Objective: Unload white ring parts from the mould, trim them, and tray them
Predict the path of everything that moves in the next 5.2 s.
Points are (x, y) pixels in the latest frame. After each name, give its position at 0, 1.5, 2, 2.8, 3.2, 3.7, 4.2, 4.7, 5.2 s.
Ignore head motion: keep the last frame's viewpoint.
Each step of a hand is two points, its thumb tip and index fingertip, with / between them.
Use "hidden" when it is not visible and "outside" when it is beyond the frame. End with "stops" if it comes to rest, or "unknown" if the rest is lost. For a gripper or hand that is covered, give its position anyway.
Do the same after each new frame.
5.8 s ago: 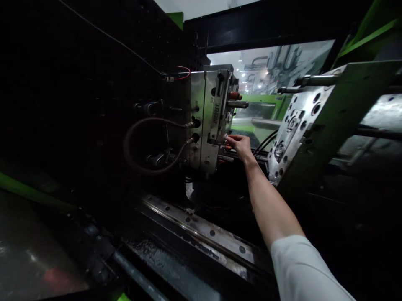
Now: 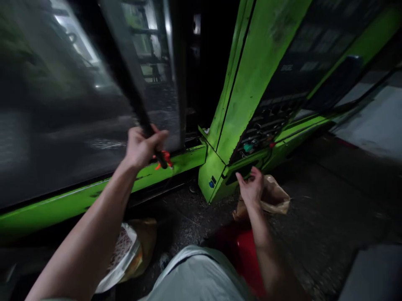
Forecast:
green sliding safety door with window: (88, 109) (8, 63) outside hidden hidden hidden hidden hidden hidden
left hand: (168, 131)/(157, 142) (224, 128)/(211, 133) unknown

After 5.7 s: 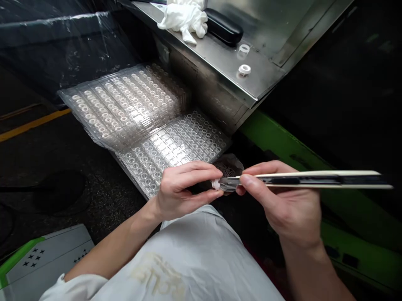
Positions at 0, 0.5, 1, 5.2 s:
white plastic ring: (216, 184) (239, 182) (288, 214) hidden
cream and black utility knife: (305, 180) (284, 205) (291, 208) hidden
left hand: (221, 192)/(227, 176) (242, 196)/(245, 176) (292, 226)/(311, 202) (258, 86)/(256, 77)
right hand: (241, 177)/(243, 174) (278, 196)/(275, 202) (271, 200)/(268, 203) unknown

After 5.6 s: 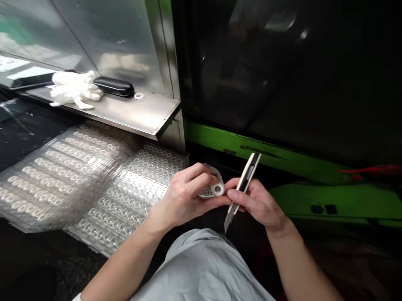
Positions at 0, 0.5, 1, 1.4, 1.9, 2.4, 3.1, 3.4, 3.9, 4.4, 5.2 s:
white plastic ring: (218, 190) (236, 211) (210, 210) (205, 207) (209, 204) (207, 199) (207, 201) (207, 198) (241, 228) (230, 199) (196, 192)
cream and black utility knife: (244, 188) (255, 201) (286, 194) (272, 217) (278, 225) (279, 207) (277, 206) (244, 192) (279, 200) (268, 199) (252, 184)
left hand: (231, 200)/(219, 185) (245, 228)/(243, 201) (220, 223)/(212, 204) (215, 212)/(207, 202) (218, 210)/(211, 200) (215, 208)/(209, 192) (214, 209)/(213, 194) (216, 210)/(209, 192) (260, 254)/(244, 213) (244, 220)/(233, 190) (208, 202)/(197, 186)
right hand: (225, 189)/(219, 195) (243, 205)/(242, 213) (253, 187)/(250, 192) (229, 203)/(230, 201) (231, 206)/(230, 203) (237, 197)/(236, 198) (227, 198)/(227, 197) (238, 183)/(241, 191) (275, 193)/(273, 202) (268, 180)/(269, 206) (241, 169)/(242, 182)

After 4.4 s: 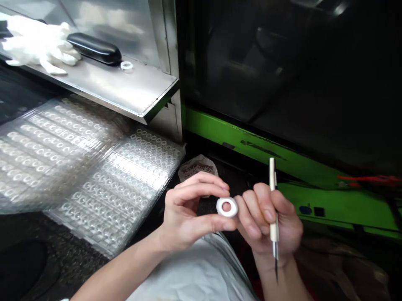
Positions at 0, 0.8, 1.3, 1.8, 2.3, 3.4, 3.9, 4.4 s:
white plastic ring: (227, 207) (186, 194) (191, 194) (190, 193) (188, 192) (188, 192) (189, 192) (184, 196)
cream and black utility knife: (274, 213) (259, 197) (250, 228) (253, 226) (252, 225) (250, 228) (253, 224) (265, 206)
left hand: (241, 235)/(231, 197) (199, 207)/(188, 188) (202, 200)/(191, 192) (200, 198)/(190, 189) (199, 201)/(186, 187) (198, 199)/(190, 190) (199, 198)/(191, 190) (198, 206)/(183, 191)
right hand: (278, 192)/(272, 220) (247, 176)/(245, 191) (205, 203)/(214, 196) (209, 195)/(212, 198) (210, 195)/(212, 200) (208, 193)/(206, 201) (212, 192)/(213, 197) (248, 182)/(243, 199)

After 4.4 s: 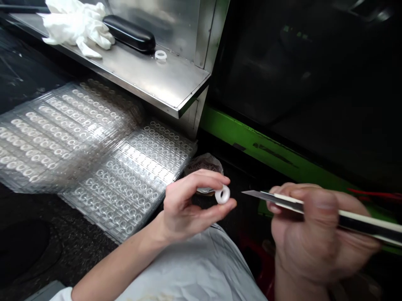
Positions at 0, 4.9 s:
white plastic ring: (222, 195) (198, 204)
cream and black utility knife: (327, 215) (156, 77)
left hand: (234, 206)/(227, 190) (201, 195)/(196, 208)

